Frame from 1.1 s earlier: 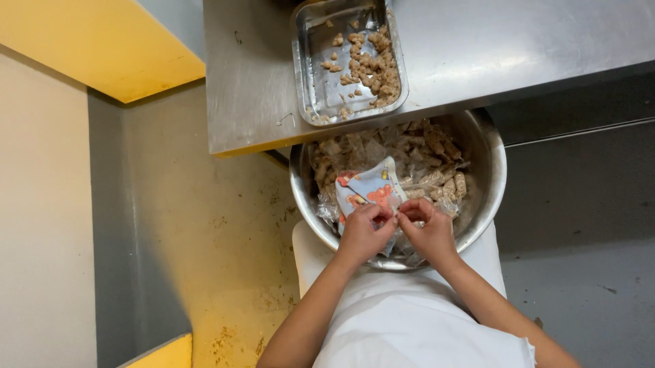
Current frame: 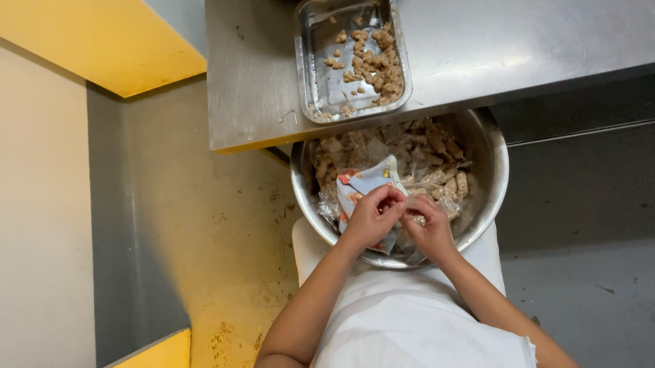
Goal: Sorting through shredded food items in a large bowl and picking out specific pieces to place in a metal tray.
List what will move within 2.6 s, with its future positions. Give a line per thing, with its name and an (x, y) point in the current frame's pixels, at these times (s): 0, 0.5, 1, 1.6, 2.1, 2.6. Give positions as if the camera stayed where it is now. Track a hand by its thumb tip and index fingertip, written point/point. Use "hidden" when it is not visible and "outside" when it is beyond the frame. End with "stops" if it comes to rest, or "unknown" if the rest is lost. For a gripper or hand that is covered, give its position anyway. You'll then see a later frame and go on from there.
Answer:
food stick in clear plastic wrapper: (402, 217) (400, 230) (412, 198) (401, 210) (397, 223) (407, 228)
left hand: (406, 205)/(405, 201) (410, 211)/(413, 210) (419, 223)/(434, 226) (399, 211)/(397, 208) (392, 217)/(393, 209) (383, 183)/(384, 181)
right hand: (396, 213)/(396, 209) (405, 207)/(401, 205) (419, 187)/(417, 186) (403, 207)/(403, 200) (398, 213)/(402, 202) (404, 209)/(396, 209)

